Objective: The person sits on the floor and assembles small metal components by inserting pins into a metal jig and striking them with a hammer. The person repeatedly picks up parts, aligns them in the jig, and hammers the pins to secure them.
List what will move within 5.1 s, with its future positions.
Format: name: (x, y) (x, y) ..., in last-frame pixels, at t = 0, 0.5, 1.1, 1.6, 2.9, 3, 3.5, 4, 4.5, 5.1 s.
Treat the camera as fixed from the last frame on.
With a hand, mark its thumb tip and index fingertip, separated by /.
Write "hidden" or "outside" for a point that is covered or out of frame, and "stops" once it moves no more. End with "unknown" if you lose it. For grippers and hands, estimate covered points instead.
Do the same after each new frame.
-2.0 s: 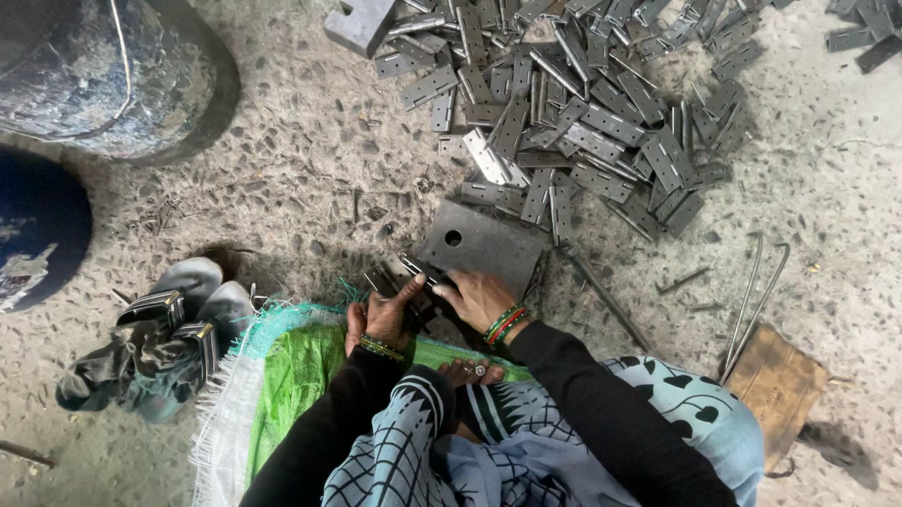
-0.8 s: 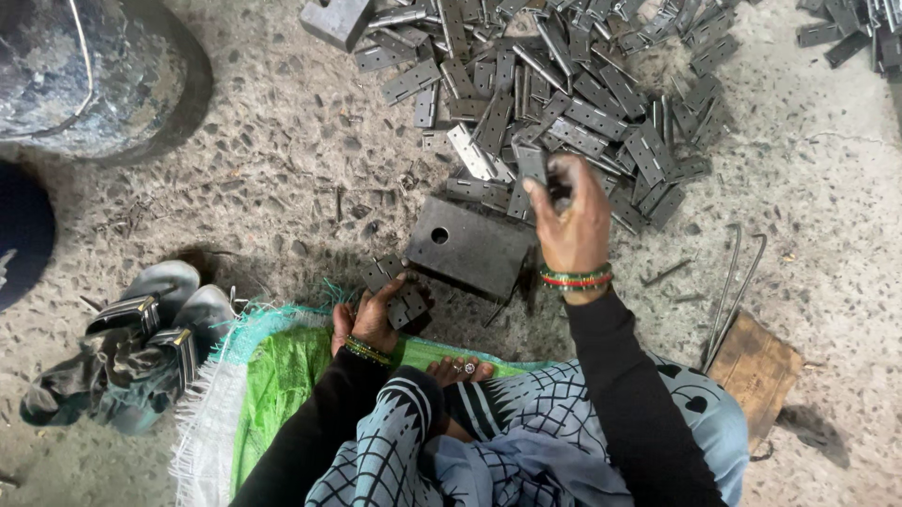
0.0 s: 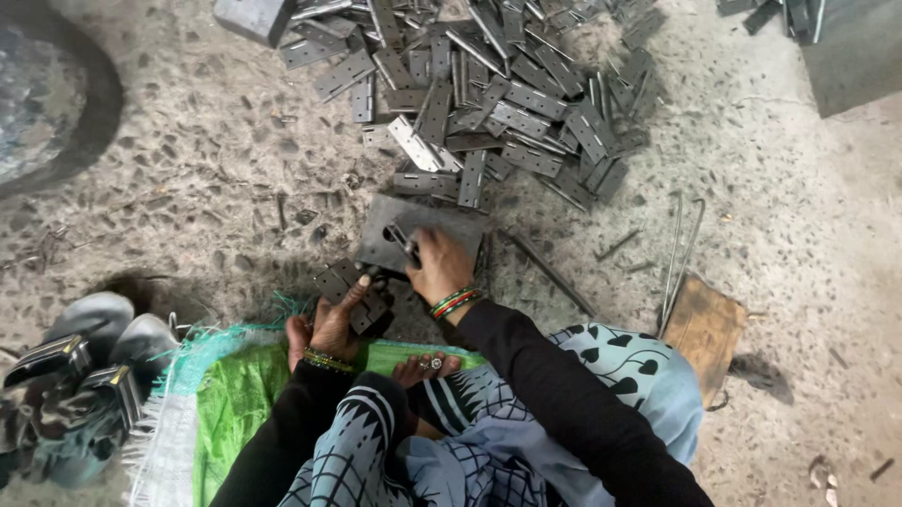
steel hinge: (403, 244) (381, 273) (358, 283) hidden hidden hidden hidden hidden hidden hidden
steel hinge: (472, 179) (472, 179) (472, 179) (490, 162) (370, 285) (368, 281) (372, 275) (376, 266) (376, 257) (355, 221)
left hand: (362, 282)/(360, 274) (365, 286)/(358, 274) (335, 282)/(354, 272) (350, 287)/(351, 281) (362, 281)/(363, 276) (363, 282)/(362, 278) (364, 282)/(363, 274) (352, 292)/(339, 292) (346, 284)/(344, 276) (350, 274)/(366, 273)
right hand: (411, 265)/(422, 238) (380, 301)/(403, 268) (379, 301)/(379, 290) (483, 183)/(505, 174) (381, 301)/(389, 270) (380, 304)/(400, 271) (381, 306)/(403, 262) (389, 287)/(400, 277) (386, 263)/(394, 254) (390, 217)/(395, 204)

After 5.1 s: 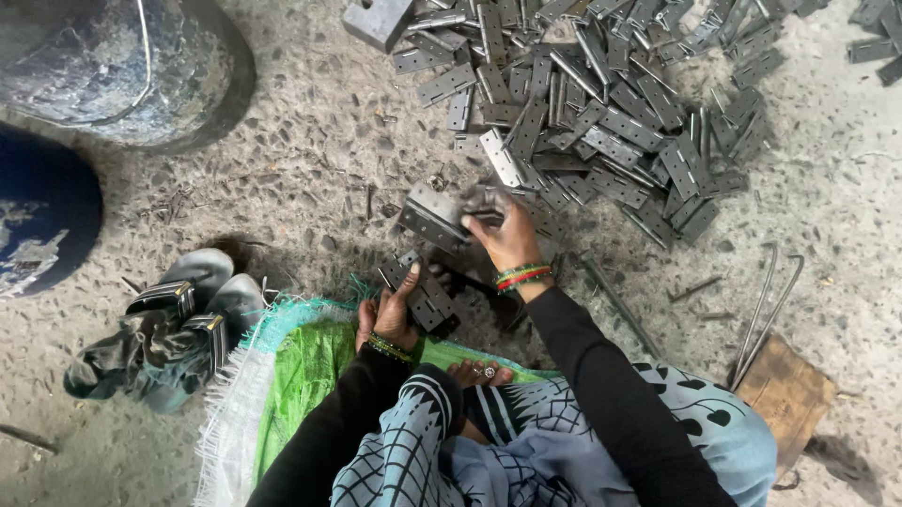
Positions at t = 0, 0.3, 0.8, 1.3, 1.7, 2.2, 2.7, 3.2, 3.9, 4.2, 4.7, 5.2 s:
steel hinge: (437, 218) (457, 232) (443, 226) (502, 160) (465, 234) (424, 272) hidden hidden hidden hidden hidden hidden
steel hinge: hidden hidden hidden hidden hidden (525, 213) (522, 205) (482, 240) (433, 281) hidden hidden hidden
steel hinge: hidden hidden hidden hidden hidden hidden hidden hidden hidden hidden (547, 166) (506, 233)
left hand: (418, 268)/(430, 270) (409, 267)/(418, 269) (407, 267)/(423, 269) (406, 266)/(419, 264) (408, 267)/(427, 268) (405, 269)/(425, 268) (425, 285)/(427, 276) (415, 282)/(406, 281) (410, 282)/(420, 270) (404, 274)/(432, 271) (427, 282)/(422, 273) (427, 278)/(419, 268)
right hand: (464, 219)/(471, 207) (483, 236)/(489, 220) (446, 262)/(458, 217) (525, 201)/(527, 162) (478, 256)/(483, 224) (431, 301)/(443, 281) (528, 216)/(538, 205) (499, 248)/(489, 214) (463, 236)/(479, 229) (511, 210)/(510, 186) (556, 205)/(557, 194) (512, 238)/(514, 251)

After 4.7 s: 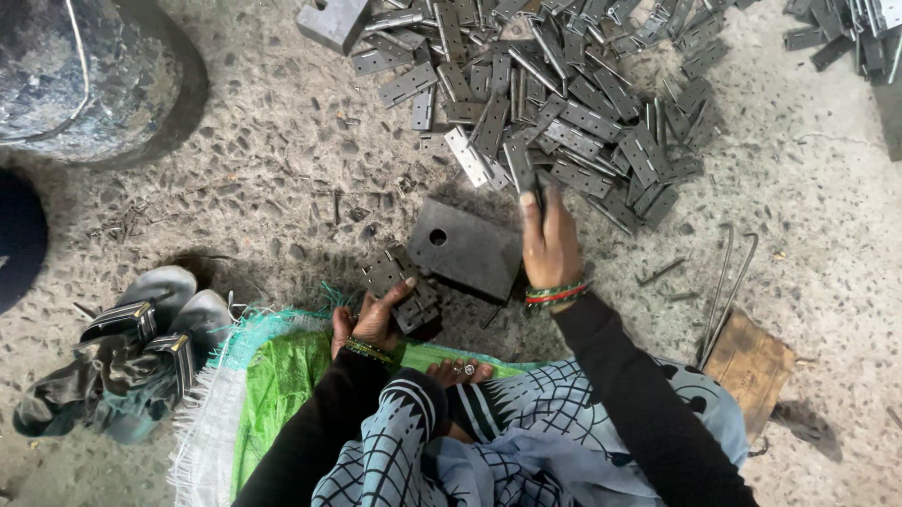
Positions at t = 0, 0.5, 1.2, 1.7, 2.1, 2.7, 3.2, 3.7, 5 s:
stack of metal hinges: (402, 290) (396, 294) (397, 287) (403, 292) (404, 291) (403, 293) (400, 288) (397, 294) (463, 248)
metal-handled hammer: (591, 297) (591, 297) (591, 297) (591, 297) (591, 297) (591, 297) (591, 297) (591, 297) (562, 182)
steel hinge: (520, 166) (482, 233) (429, 273) (407, 289) hidden hidden hidden hidden hidden
steel hinge: hidden hidden hidden hidden hidden (559, 165) (466, 234) (402, 268) hidden
left hand: (405, 285)/(400, 276) (406, 282)/(397, 271) (398, 280)/(390, 276) (399, 286)/(403, 279) (404, 281)/(406, 274) (405, 280)/(406, 271) (403, 280)/(389, 279) (404, 283)/(408, 270) (486, 263)/(477, 233)
right hand: (530, 204)/(531, 193) (489, 238)/(491, 251) (450, 269)/(454, 263) (565, 200)/(567, 169) (575, 196)/(582, 178) (547, 184)/(569, 144) (484, 244)/(488, 226) (421, 298)/(420, 260) (570, 218)/(550, 240)

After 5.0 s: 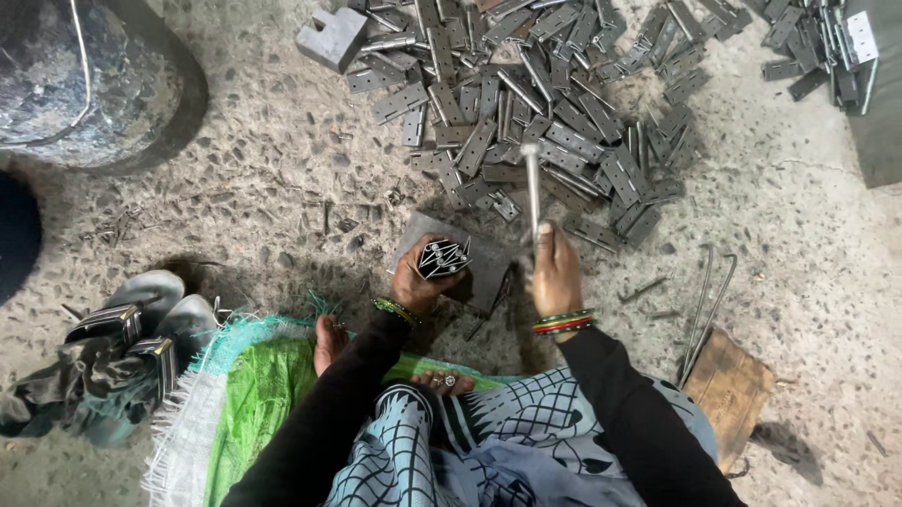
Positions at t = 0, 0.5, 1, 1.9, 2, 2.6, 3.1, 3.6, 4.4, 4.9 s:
stack of metal hinges: (441, 259) (432, 262) (434, 263) (450, 251) (443, 249) (445, 247) (433, 238) (412, 283) (412, 291) (432, 294)
metal-handled hammer: (534, 197) (473, 267) (441, 254) (515, 247) (462, 244) (488, 203) (537, 237) (588, 273) stops
steel hinge: hidden hidden hidden hidden hidden hidden (495, 196) (483, 197) (471, 259) (444, 280)
left hand: (463, 275)/(454, 245) (454, 282)/(444, 239) (457, 278)/(451, 250) (468, 272)/(462, 241) (466, 269)/(459, 234) (463, 272)/(458, 241) (454, 260)/(447, 240) (417, 281)/(415, 275) (391, 279)/(410, 273) (426, 285)/(432, 265)
right hand: (542, 233)/(525, 253) (489, 287)/(482, 278) (467, 278)/(478, 288) (517, 276)/(511, 261) (489, 267)/(492, 273) (518, 245)/(531, 276) (510, 225)/(528, 191) (491, 211)/(505, 189) (472, 237)/(472, 225) (457, 253)/(455, 220)

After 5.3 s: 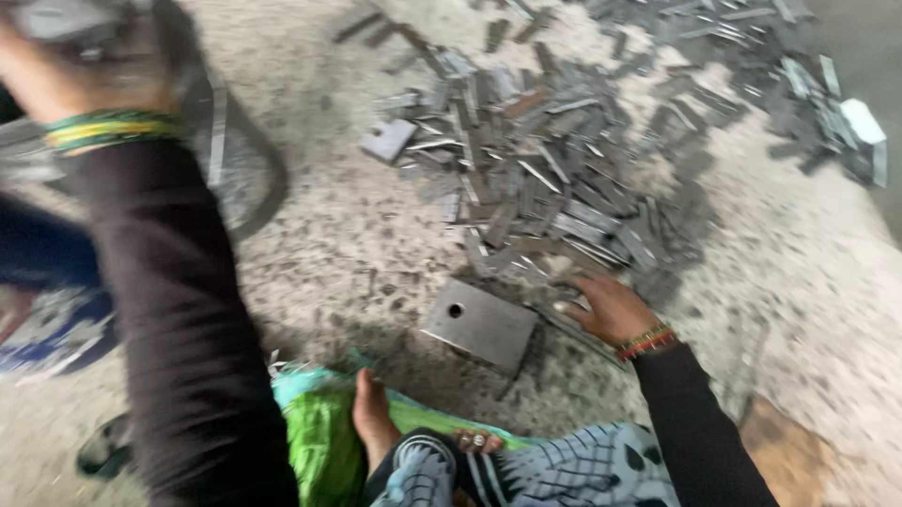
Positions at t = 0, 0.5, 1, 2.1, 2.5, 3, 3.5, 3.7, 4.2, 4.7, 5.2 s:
stack of metal hinges: hidden (629, 251) (569, 259) (437, 357) (433, 357) (428, 360) (420, 354) (424, 341) (427, 353) (415, 353) (417, 355)
steel hinge: hidden hidden hidden (618, 283) (511, 281) (485, 316) (445, 335) (432, 332) hidden hidden hidden
steel hinge: hidden hidden hidden hidden (623, 302) (623, 302) (623, 302) (623, 302) (608, 300) (507, 277) hidden
left hand: (82, 40)/(97, 35) (435, 338)/(426, 313) (440, 330)/(451, 324) (432, 335)/(447, 339) (430, 339)/(449, 334) (432, 340)/(446, 331) (421, 337)/(425, 333) (403, 331)/(425, 334) (407, 324)/(436, 326) (415, 346)/(427, 341) (413, 342)/(429, 337)
right hand: (562, 309)/(562, 281) (640, 249)/(662, 238) (567, 282)/(578, 264) (616, 274)/(627, 262) (510, 295)/(512, 291) (488, 320)/(499, 338) (449, 340)/(458, 333) (436, 367)/(441, 344) (594, 299)/(623, 307) (494, 298)/(499, 295) (597, 254)/(600, 252)

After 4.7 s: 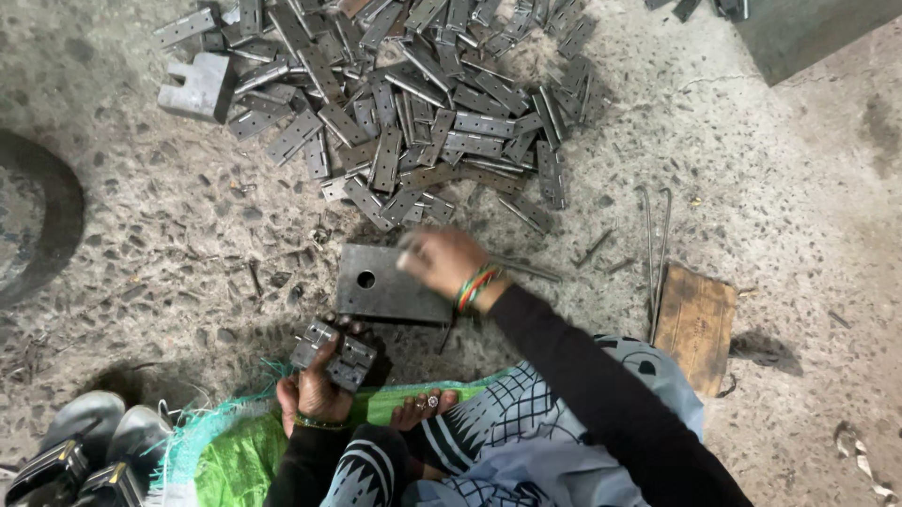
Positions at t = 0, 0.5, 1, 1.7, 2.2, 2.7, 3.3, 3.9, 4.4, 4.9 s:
steel hinge: hidden (503, 165) (383, 267) (334, 348) hidden hidden hidden hidden hidden hidden
steel hinge: hidden hidden (515, 211) (515, 211) (452, 216) (386, 282) (353, 307) (337, 343) hidden hidden
steel hinge: (551, 175) (551, 175) (551, 175) (551, 175) (551, 175) (551, 175) (551, 175) (551, 175) (535, 174) (535, 188)
left hand: (332, 348)/(346, 333) (329, 343)/(346, 327) (327, 337)/(343, 322) (333, 345)/(337, 330) (333, 344)/(338, 334) (331, 351)/(336, 341) (309, 341)/(341, 324) (301, 341)/(330, 337) (329, 346)/(333, 334) (334, 347)/(342, 335)
right hand: (405, 265)/(410, 257) (502, 176)/(504, 171) (403, 294)/(393, 258) (432, 237)/(440, 221) (459, 220)/(473, 192) (407, 298)/(393, 274) (363, 324)/(374, 307) (365, 355)/(361, 317) (526, 191)/(547, 163) (516, 197)/(523, 199)

